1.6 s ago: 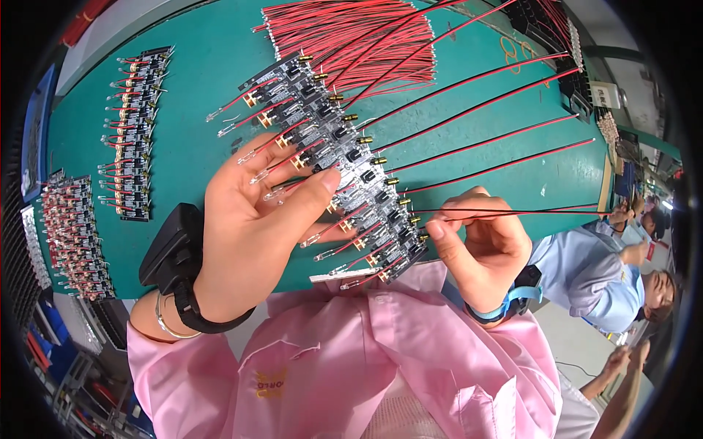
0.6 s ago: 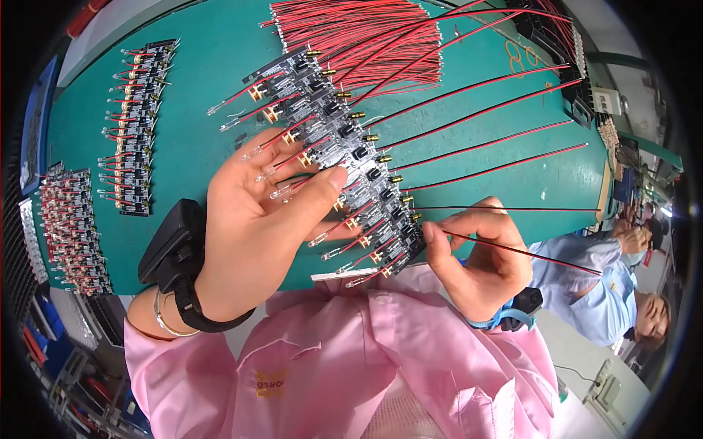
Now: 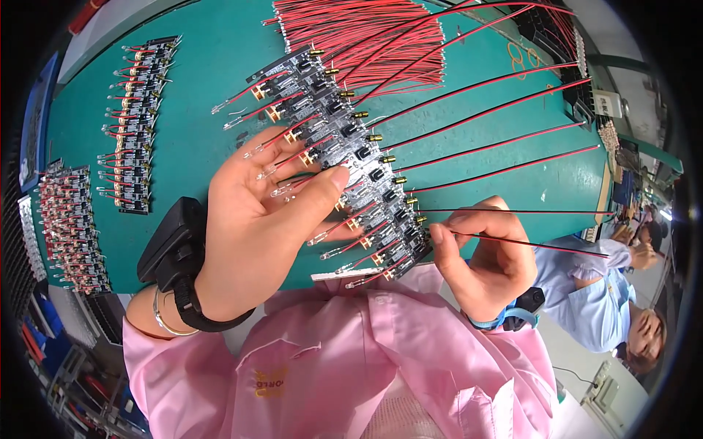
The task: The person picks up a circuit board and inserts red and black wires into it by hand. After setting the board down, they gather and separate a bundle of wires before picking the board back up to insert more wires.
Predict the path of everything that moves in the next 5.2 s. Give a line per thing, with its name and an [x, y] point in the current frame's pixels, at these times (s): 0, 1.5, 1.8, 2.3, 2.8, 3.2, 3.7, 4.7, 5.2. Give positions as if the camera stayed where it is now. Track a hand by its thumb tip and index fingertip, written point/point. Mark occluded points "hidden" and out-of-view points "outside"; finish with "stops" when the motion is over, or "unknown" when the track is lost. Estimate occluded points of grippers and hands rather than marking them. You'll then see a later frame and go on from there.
red and black wire: [521, 243] [516, 209] [519, 211] [520, 201] [519, 202] [517, 195] [518, 197] [517, 201] [516, 203]
red and black wire: hidden hidden [402, 84] [526, 113] [529, 184] [515, 227] [519, 235] [512, 236] [518, 239]
left hand: [345, 174]/[329, 134] [341, 173]/[332, 137] [342, 175]/[333, 139] [340, 171]/[330, 138] [339, 171]/[330, 136] [334, 166]/[322, 130] [323, 160]/[324, 123] unknown
right hand: [438, 233]/[459, 225] [441, 82]/[438, 65] [444, 84]/[442, 74] [505, 139]/[513, 132] [475, 181]/[480, 175] [448, 235]/[457, 223] [441, 244]/[451, 234] [441, 247]/[461, 238] [438, 246]/[455, 237]

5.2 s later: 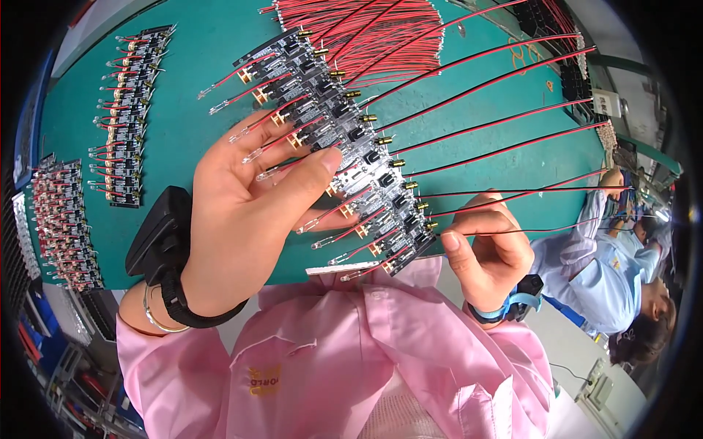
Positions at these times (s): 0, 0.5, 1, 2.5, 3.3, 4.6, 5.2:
circuit board strip: [348, 147] [349, 147] [351, 146] [437, 151] [565, 165] [559, 163] [572, 156]
red and black wire: [518, 194] [519, 196] [520, 198] [515, 167] [584, 197] [575, 192] hidden
red and black wire: [518, 232] [506, 239] [522, 268] [520, 194] [580, 208] [572, 204] hidden
left hand: [321, 151]/[319, 112] [320, 149]/[319, 112] [320, 152]/[317, 111] [366, 167]/[365, 138] [341, 161]/[353, 141] [337, 173]/[348, 146] [292, 111]/[282, 90]
right hand: [437, 238]/[454, 228] [438, 236]/[455, 227] [438, 240]/[451, 232] [458, 232]/[447, 228] [558, 208]/[555, 206] [559, 200]/[555, 207] [494, 104]/[499, 95]

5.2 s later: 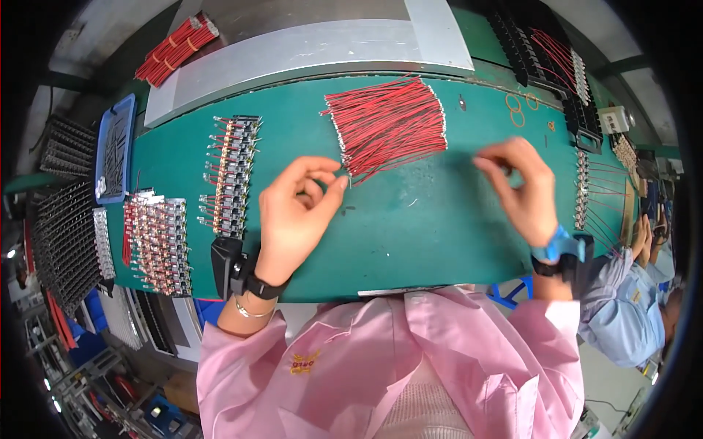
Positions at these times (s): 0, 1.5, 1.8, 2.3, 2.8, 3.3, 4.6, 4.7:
red and black wire: hidden [357, 159] [361, 159] [375, 159] [381, 167] [374, 166] hidden hidden
left hand: [347, 185]/[339, 170] [338, 174]/[332, 155] [340, 177]/[340, 160] [333, 170]/[351, 161] [331, 171]/[345, 161] [332, 171]/[351, 160] [344, 135]/[329, 112] [380, 117]/[355, 86]
right hand: [492, 163]/[494, 156] [377, 157]/[371, 149] [380, 155]/[376, 147] [383, 157]/[375, 152] [379, 168]/[375, 160] [376, 174]/[373, 165] [431, 158]/[427, 132] [428, 168]/[423, 144]

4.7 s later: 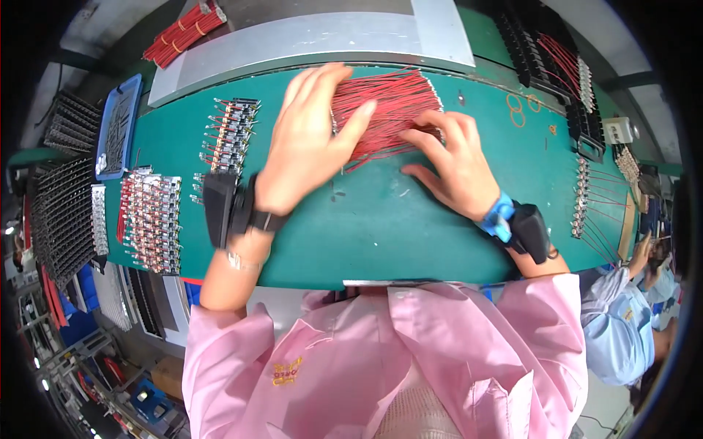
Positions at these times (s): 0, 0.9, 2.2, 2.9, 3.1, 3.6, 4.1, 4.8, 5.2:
circuit board strip: [231, 145] [231, 145] [231, 145] [226, 155] [227, 154] [230, 151] [275, 133] [377, 179] [395, 194]
bundle of red and black wires: [387, 114] [392, 122] [452, 167] [448, 168] [450, 172] [450, 165] stops
left hand: [368, 104]/[345, 75] [365, 138]/[385, 108] [385, 206]/[389, 189] [234, 211]/[205, 206] [230, 212]/[203, 208] [217, 208]/[217, 197] [266, 202]/[261, 187] [372, 257]/[359, 231] [366, 238]/[381, 214]
right hand: [417, 159]/[411, 133] [411, 147]/[413, 111] [478, 164]/[479, 155] [457, 171]/[442, 166] [461, 170]/[448, 161] [422, 234]/[413, 227] [361, 231]/[354, 220] [405, 257]/[394, 251] [441, 258]/[432, 259]

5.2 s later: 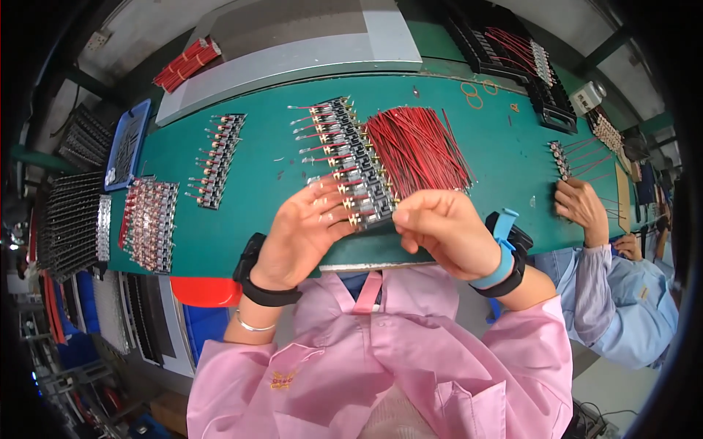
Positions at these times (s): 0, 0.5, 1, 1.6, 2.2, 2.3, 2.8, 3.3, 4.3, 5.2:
circuit board strip: [349, 162] [336, 169] [352, 190] [364, 202] stops
red and black wire: hidden hidden hidden [450, 101] [447, 130] [447, 132] [448, 145] [448, 161] [445, 176] [443, 173]
left hand: [322, 197]/[339, 182] [334, 180]/[339, 158] [352, 217]/[359, 197] [363, 246]/[375, 214] [363, 246]/[375, 215] [362, 246]/[375, 214] [362, 247]/[375, 211] [364, 255]/[373, 215] [364, 257]/[373, 221] [363, 249]/[373, 212]
right hand: [402, 216]/[394, 220] [421, 139]/[424, 129] [416, 113]/[419, 108] [420, 132]/[404, 128] [404, 152]/[403, 140] [404, 154]/[403, 143] [401, 159]/[403, 150] [396, 160]/[400, 154] stops

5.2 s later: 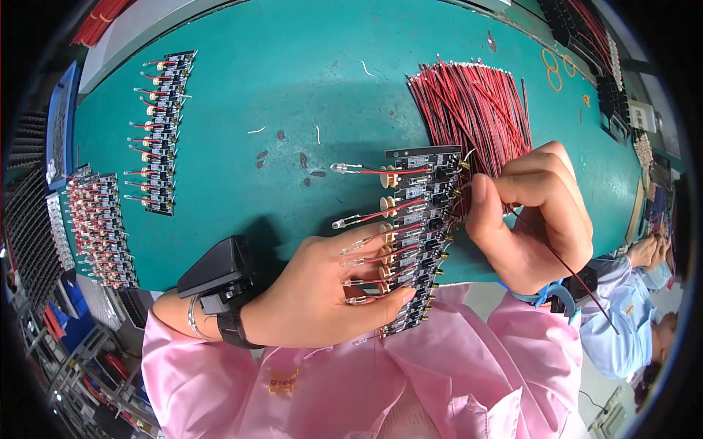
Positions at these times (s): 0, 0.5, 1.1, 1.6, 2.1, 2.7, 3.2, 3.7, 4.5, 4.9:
circuit board strip: [421, 239] [421, 238] [422, 240] [423, 240] [423, 241] [423, 242] [422, 243] [414, 238] [394, 227] [396, 225]
red and black wire: [551, 248] [553, 243] [546, 250] [551, 246] [553, 243] [556, 241] [517, 218] [507, 199] [500, 74] [508, 77]
left hand: [403, 295]/[419, 237] [403, 299]/[420, 241] [402, 297]/[418, 243] [403, 299]/[419, 243] [402, 300]/[420, 242] [403, 298]/[417, 239] [403, 297]/[414, 234] [401, 294]/[414, 236] [402, 276]/[407, 226] [401, 275]/[405, 231]

